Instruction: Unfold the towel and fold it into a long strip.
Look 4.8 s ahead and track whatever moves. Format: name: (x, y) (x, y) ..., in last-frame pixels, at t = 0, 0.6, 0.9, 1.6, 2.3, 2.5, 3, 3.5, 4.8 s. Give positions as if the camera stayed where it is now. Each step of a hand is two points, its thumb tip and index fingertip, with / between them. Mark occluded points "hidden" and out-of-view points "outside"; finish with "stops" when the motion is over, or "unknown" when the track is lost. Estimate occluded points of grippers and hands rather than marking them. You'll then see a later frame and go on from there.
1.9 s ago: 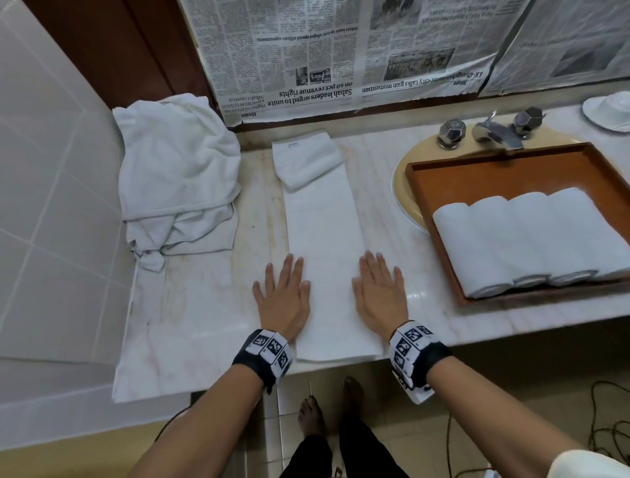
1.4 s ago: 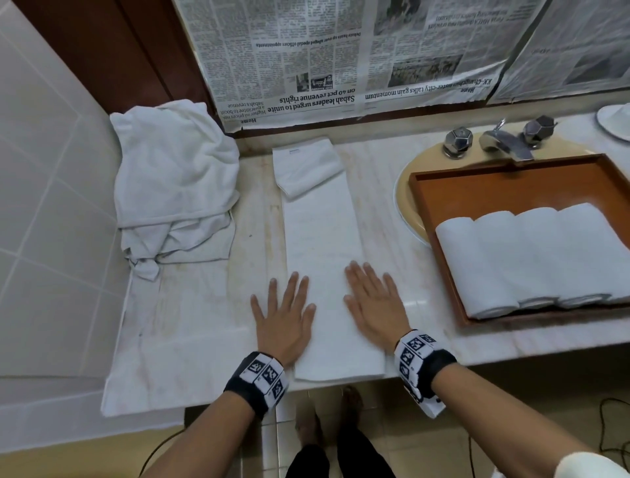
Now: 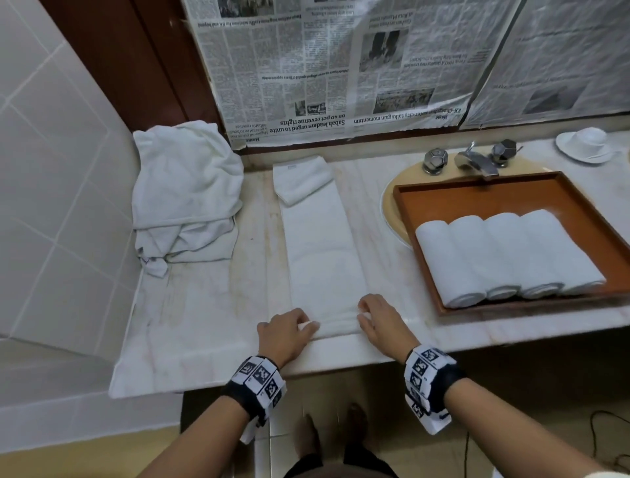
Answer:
left hand: (317, 320)/(308, 323) (330, 339)/(318, 333) (313, 321)/(311, 316) (330, 337)/(318, 326) (324, 316)/(314, 301) (321, 322)/(313, 308) (307, 301)/(294, 317) (319, 325)/(310, 309) (317, 306)/(307, 288)
right hand: (360, 317)/(359, 312) (357, 333)/(358, 323) (357, 312)/(354, 306) (354, 314)/(353, 315) (355, 318)/(354, 306) (355, 310)/(354, 299) (353, 298)/(354, 293) (349, 310)/(347, 304) (339, 313)/(338, 295)

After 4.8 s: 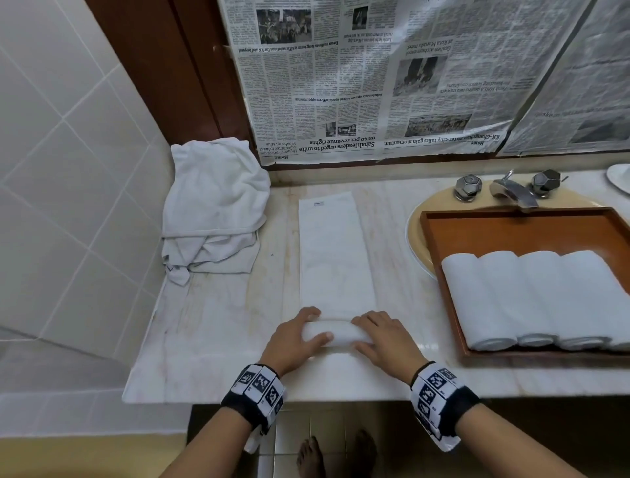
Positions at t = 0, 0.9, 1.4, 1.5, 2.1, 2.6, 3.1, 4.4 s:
white hand towel: (335, 278) (340, 290) (339, 296) (340, 297) (341, 298) (339, 298) (340, 310) (339, 324)
left hand: (331, 333)/(322, 312) (337, 362)/(327, 326) (337, 348)/(324, 323) (337, 348)/(327, 322) (346, 352)/(333, 323) (342, 337)/(332, 314) (340, 344)/(333, 321) (339, 342)/(330, 317)
right hand: (354, 343)/(354, 323) (352, 349)/(354, 332) (351, 353)/(355, 331) (351, 353)/(356, 336) (348, 345)/(355, 320) (354, 345)/(359, 318) (357, 352)/(365, 325) (353, 357)/(356, 319)

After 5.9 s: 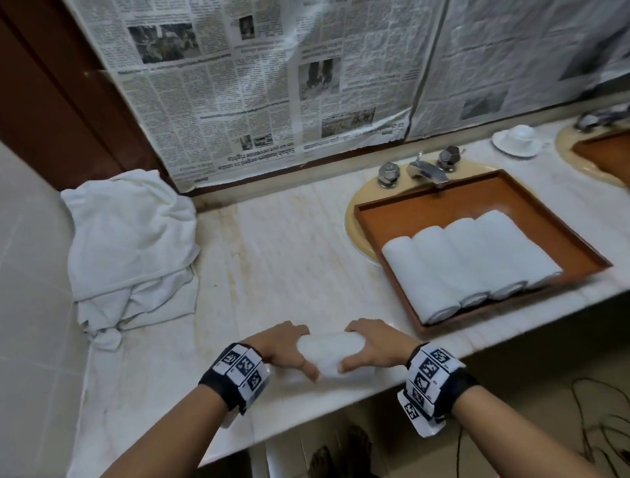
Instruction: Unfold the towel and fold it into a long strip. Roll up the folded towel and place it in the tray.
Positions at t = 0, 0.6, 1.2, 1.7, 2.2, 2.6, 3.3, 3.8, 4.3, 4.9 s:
white hand towel: (331, 353) (442, 292) (562, 229) (556, 226) (546, 235) (548, 232) (552, 229) (554, 229) (538, 227) (538, 227)
left hand: (321, 379)/(312, 347) (431, 289)/(426, 265) (558, 218)/(552, 203) (553, 214)/(543, 206) (546, 220)/(527, 213) (530, 216)/(502, 218) (514, 212)/(489, 225) (510, 212)/(493, 221) (501, 209)/(485, 209) (342, 281)/(328, 262)
right hand: (337, 369)/(343, 340) (462, 307)/(461, 280) (578, 257)/(582, 230) (564, 244)/(569, 234) (556, 247)/(558, 247) (560, 251)/(564, 243) (562, 253)/(573, 245) (566, 253)/(569, 250) (561, 249)/(579, 232) (390, 283)/(405, 250)

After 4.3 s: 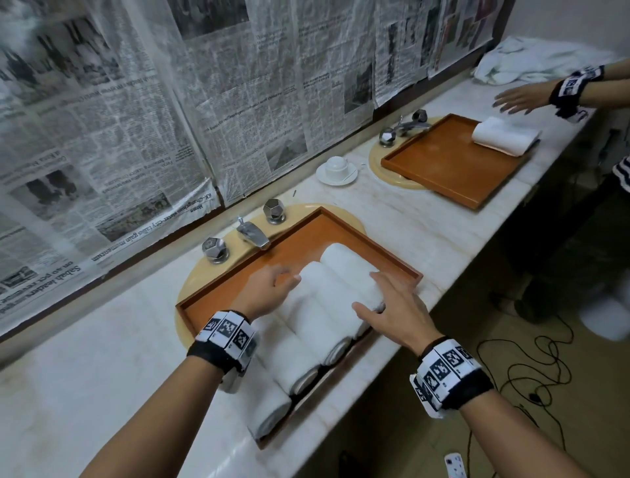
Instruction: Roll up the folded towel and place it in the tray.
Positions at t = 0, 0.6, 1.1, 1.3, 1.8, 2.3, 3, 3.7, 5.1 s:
left hand: (299, 274)/(293, 272) (116, 457)/(111, 422) outside outside outside outside outside outside outside
right hand: (355, 302)/(372, 272) (169, 439)/(193, 376) outside/(7, 455) outside outside outside outside outside outside

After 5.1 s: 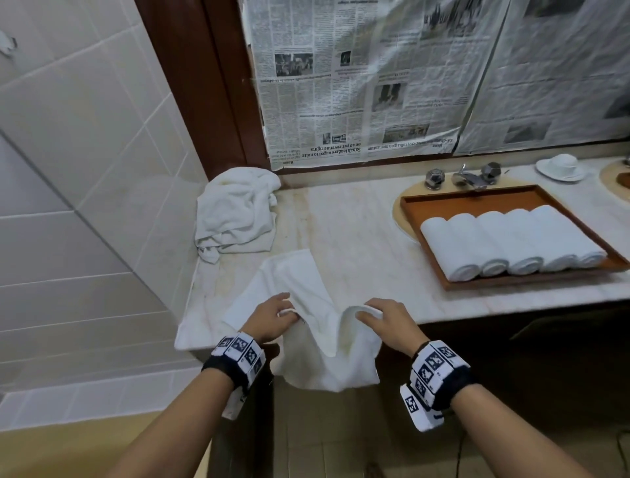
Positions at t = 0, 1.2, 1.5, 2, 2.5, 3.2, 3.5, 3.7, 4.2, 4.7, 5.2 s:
white hand towel: (315, 325) (337, 357) (344, 326) (340, 317) (352, 298) (346, 280) (345, 281) (345, 285) (342, 290) stops
left hand: (296, 315)/(298, 316) (293, 306)/(298, 317) (268, 272)/(274, 281) (285, 252)/(286, 254) (288, 236)/(290, 237) (289, 199)/(290, 204) (290, 199)/(289, 205) (290, 201)/(288, 206) (330, 208)/(328, 201) (319, 219)/(315, 214) (317, 230)/(310, 220)
right hand: (359, 313)/(364, 323) (375, 310)/(388, 322) (397, 271)/(407, 282) (417, 254)/(420, 259) (415, 220)/(415, 224) (379, 189)/(376, 192) (373, 191)/(369, 196) (373, 195)/(369, 199) (333, 211)/(333, 204) (343, 217)/(343, 210) (359, 223)/(364, 216)

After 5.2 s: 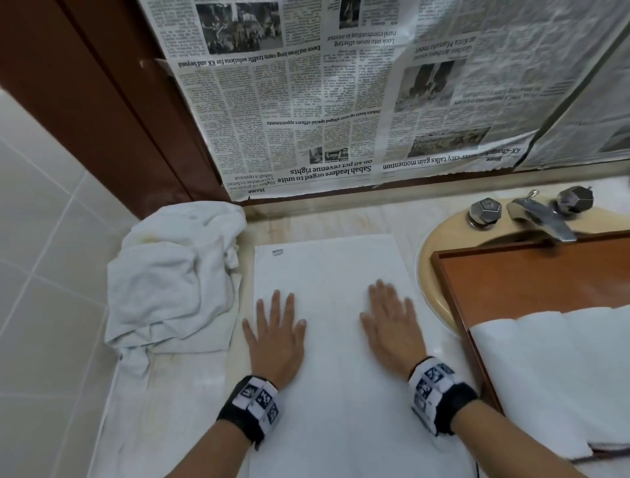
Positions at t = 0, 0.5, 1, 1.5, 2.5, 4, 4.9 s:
white hand towel: (340, 360) (340, 360) (340, 360) (340, 360) (346, 354) (308, 346) (308, 346)
left hand: (300, 320)/(290, 294) (315, 338)/(305, 308) (319, 314)/(307, 293) (391, 259)/(404, 252) (376, 255)/(385, 251) (275, 272)/(270, 253) (294, 292)/(283, 271)
right hand: (368, 312)/(374, 286) (387, 326)/(394, 298) (386, 307)/(396, 282) (414, 314)/(419, 313) (398, 302)/(406, 309) (290, 276)/(294, 254) (331, 310)/(331, 289)

